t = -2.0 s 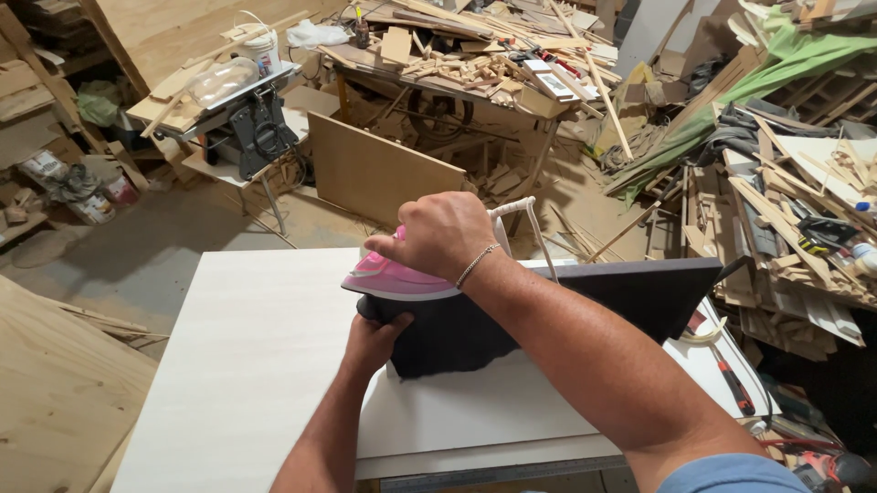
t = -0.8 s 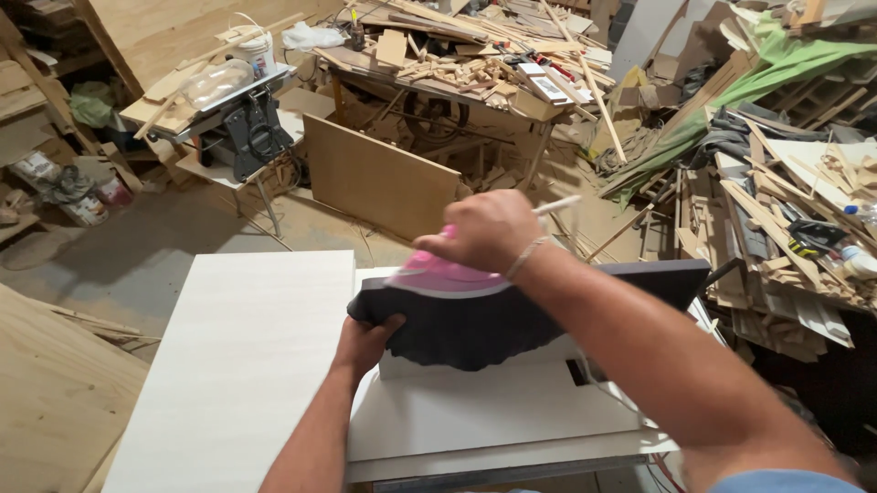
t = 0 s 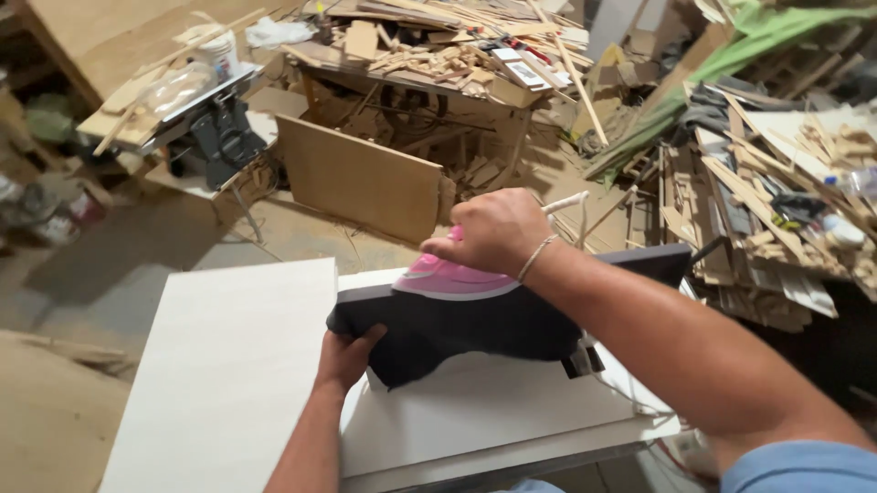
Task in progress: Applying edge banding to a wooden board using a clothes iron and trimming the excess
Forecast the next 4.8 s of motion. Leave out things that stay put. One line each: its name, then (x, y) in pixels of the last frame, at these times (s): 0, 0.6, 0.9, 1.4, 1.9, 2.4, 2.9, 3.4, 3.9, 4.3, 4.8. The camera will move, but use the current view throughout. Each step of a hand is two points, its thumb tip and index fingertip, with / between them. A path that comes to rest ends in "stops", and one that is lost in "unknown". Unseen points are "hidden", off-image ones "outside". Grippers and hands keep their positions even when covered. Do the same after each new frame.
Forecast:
pink clothes iron: (459, 273) (507, 263) (486, 267) (478, 270) (494, 265) (516, 262) (589, 259) (611, 259) (628, 260) (689, 254) (686, 248)
dark grey cloth: (500, 318) (496, 318) (491, 318) (506, 321) (507, 318) (504, 318) (517, 313) (526, 320) (547, 317) (554, 312) (555, 296)
long white laminated board: (500, 349) (500, 339) (499, 345) (510, 351) (514, 331) (511, 332) (515, 336) (517, 336) (537, 333) (539, 322) (544, 331)
left hand: (387, 328)/(379, 325) (379, 327)/(372, 317) (378, 328)/(373, 318) (352, 327)/(277, 283) (424, 317)/(405, 248) (421, 317)/(405, 246) (429, 323)/(409, 253) (488, 313)/(461, 267) (533, 304)/(510, 254) (547, 304)/(516, 263) (541, 299)/(515, 263)
right hand: (428, 249)/(468, 238) (468, 233)/(522, 244) (448, 238)/(498, 242) (443, 244)/(491, 241) (466, 241)/(501, 232) (488, 239)/(521, 231) (568, 235)/(602, 226) (592, 239)/(622, 229) (605, 236)/(639, 226) (670, 227)/(705, 221) (669, 223)/(704, 216)

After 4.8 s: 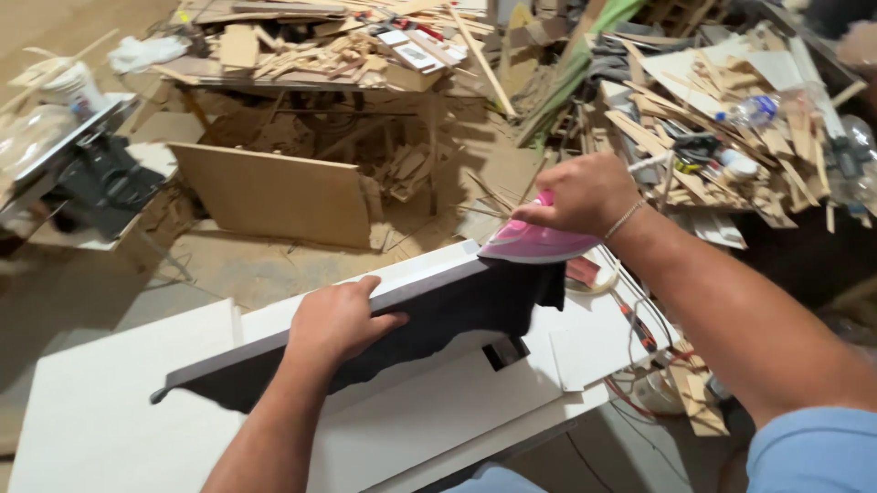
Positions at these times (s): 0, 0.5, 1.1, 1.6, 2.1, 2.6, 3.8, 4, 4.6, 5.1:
pink clothes iron: (541, 237) (469, 260) (361, 306) (327, 318) (286, 331) (237, 348) (177, 375) (164, 381) (144, 393) (261, 350)
dark grey cloth: (418, 315) (395, 330) (378, 356) (324, 386) (314, 381) (312, 377) (332, 380) (328, 375) (326, 388) (333, 382)
long white laminated board: (411, 356) (403, 363) (379, 358) (324, 389) (328, 383) (324, 385) (343, 382) stops
left hand: (400, 323)/(376, 285) (256, 368)/(231, 360) (205, 382)/(193, 358) (171, 392)/(173, 379) (177, 390)/(177, 382) (177, 392)/(174, 387) (213, 392)/(205, 388) (212, 394)/(203, 393) (210, 396)/(195, 406) (202, 389)/(200, 382)
right hand: (517, 215)/(555, 199) (436, 238)/(478, 221) (328, 287)/(373, 257) (290, 297)/(339, 268) (247, 311)/(303, 282) (193, 330)/(249, 297) (131, 359)/(193, 321) (116, 367)/(183, 327) (87, 383)/(163, 340) (219, 338)/(273, 306)

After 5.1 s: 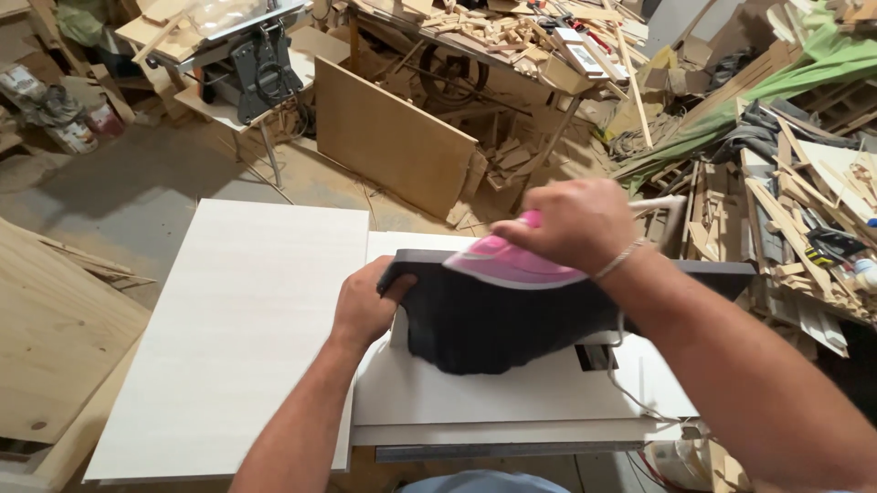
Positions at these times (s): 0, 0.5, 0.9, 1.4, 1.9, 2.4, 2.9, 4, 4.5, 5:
pink clothes iron: (518, 259) (569, 255) (567, 253) (567, 254) (494, 247) (433, 241) (465, 250) (522, 249) (431, 248) (454, 255)
dark grey cloth: (534, 314) (544, 301) (545, 301) (543, 303) (531, 306) (503, 303) (525, 307) (541, 304) (510, 313) (513, 306)
long white laminated board: (541, 315) (550, 313) (551, 308) (550, 310) (544, 312) (523, 308) (538, 310) (548, 307) (530, 309) (534, 321)
left hand: (421, 274)/(409, 268) (422, 269)/(422, 242) (420, 262)/(417, 245) (415, 267)/(409, 232) (433, 287)/(416, 285) (431, 288)/(412, 290) (432, 290)/(414, 290) stops
right hand: (497, 234)/(535, 226) (557, 223)/(597, 220) (555, 221)/(595, 218) (553, 222)/(593, 217) (474, 213)/(518, 213) (406, 207)/(454, 203) (436, 223)/(484, 215) (508, 224)/(553, 215) (406, 218)/(455, 210) (427, 229)/(472, 218)

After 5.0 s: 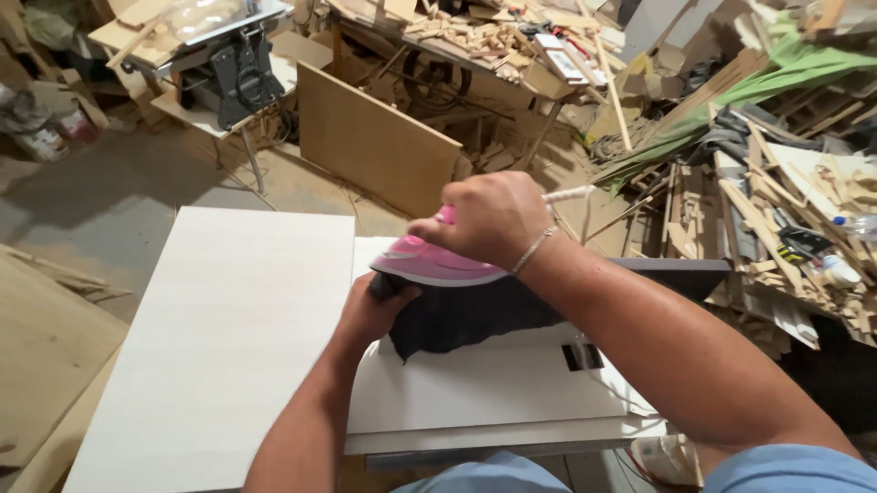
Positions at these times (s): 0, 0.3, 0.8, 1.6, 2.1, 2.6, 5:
pink clothes iron: (441, 259) (552, 261) (692, 262) (504, 252) (430, 260) (616, 253) (716, 366)
dark grey cloth: (500, 308) (528, 310) (531, 299) (518, 314) (487, 324) (511, 303) hidden
long white laminated board: (521, 322) (535, 315) (529, 319) (537, 318) (568, 282) (510, 328) hidden
left hand: (420, 292)/(405, 290) (420, 294)/(401, 293) (415, 292)/(404, 293) (421, 295)/(409, 292) (425, 294)/(407, 277) (402, 296)/(387, 294) unknown
right hand: (414, 233)/(459, 221) (535, 241)/(575, 232) (683, 238)/(722, 247) (487, 229)/(528, 223) (391, 233)/(436, 224) (577, 225)/(627, 241) (733, 347)/(716, 336)

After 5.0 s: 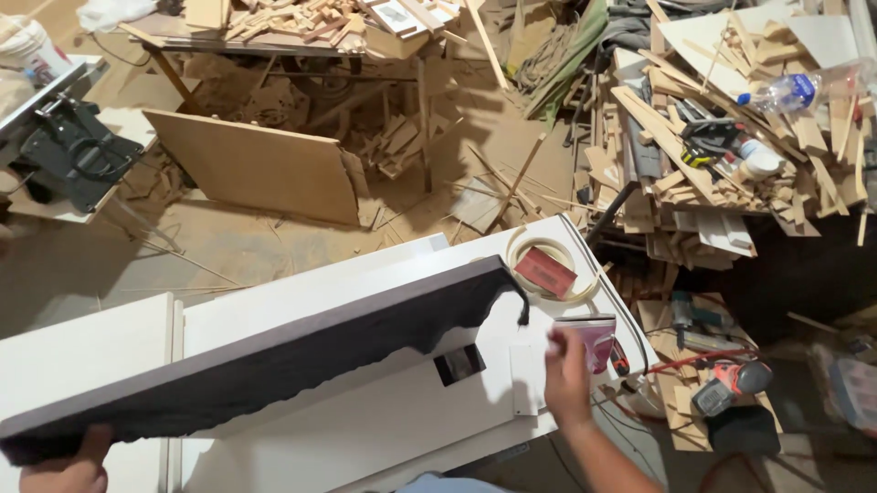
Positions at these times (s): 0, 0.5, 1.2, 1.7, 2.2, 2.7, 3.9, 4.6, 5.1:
dark grey cloth: hidden (285, 367) (296, 371) (316, 364) (246, 393) (84, 467) (52, 478) (38, 478) (38, 478)
long white laminated board: hidden (303, 390) (306, 391) (316, 388) (298, 399) (374, 345) (272, 385) (208, 411) (260, 396)
right hand: (553, 351)/(552, 331) (511, 280)/(496, 308) (538, 308)/(509, 306) (555, 260)/(554, 230) (370, 338)/(378, 284) outside (313, 375)/(315, 314) (316, 377)/(314, 319) (501, 356)/(521, 337)

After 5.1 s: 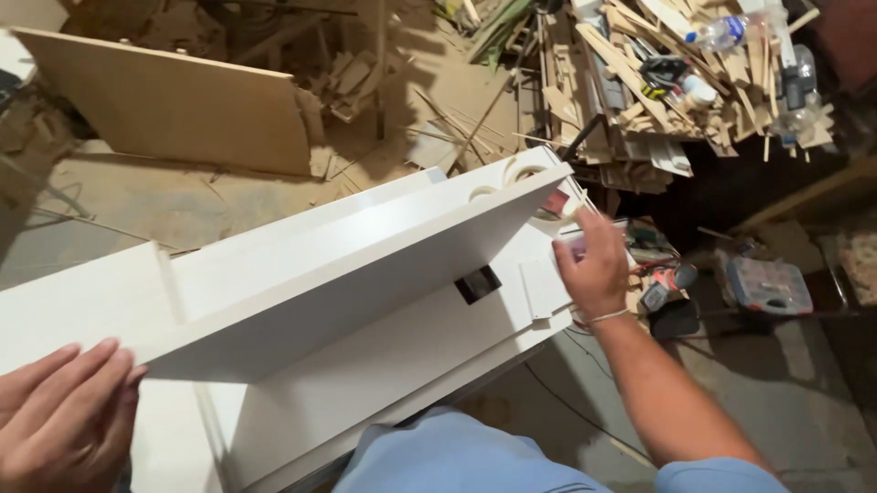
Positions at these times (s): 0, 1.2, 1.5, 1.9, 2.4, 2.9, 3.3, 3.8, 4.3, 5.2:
long white laminated board: (363, 292) (412, 258) (398, 270) (390, 278) (396, 264) (387, 258) (385, 252) (387, 256) (373, 276) (374, 272)
small white block: (544, 286) (532, 196) (484, 197) (430, 222) (485, 186) (471, 201) (511, 181) (504, 183) (416, 222) (112, 360)
left hand: (135, 358)/(131, 356) (361, 284)/(323, 218) (362, 286)/(324, 222) (359, 288)/(324, 221) (290, 311)/(256, 269) (315, 285)/(273, 250) (317, 281)/(270, 253) (299, 297)/(213, 259) (230, 340)/(203, 334) (242, 324)/(213, 345)
right hand: (556, 243)/(576, 223) (529, 223)/(528, 172) (490, 231)/(471, 181) (423, 262)/(434, 209) (475, 184)/(503, 193) (445, 174)/(490, 205) (493, 152)/(539, 183) (491, 159)/(531, 182) (380, 205)/(428, 219) (23, 342)/(132, 322)

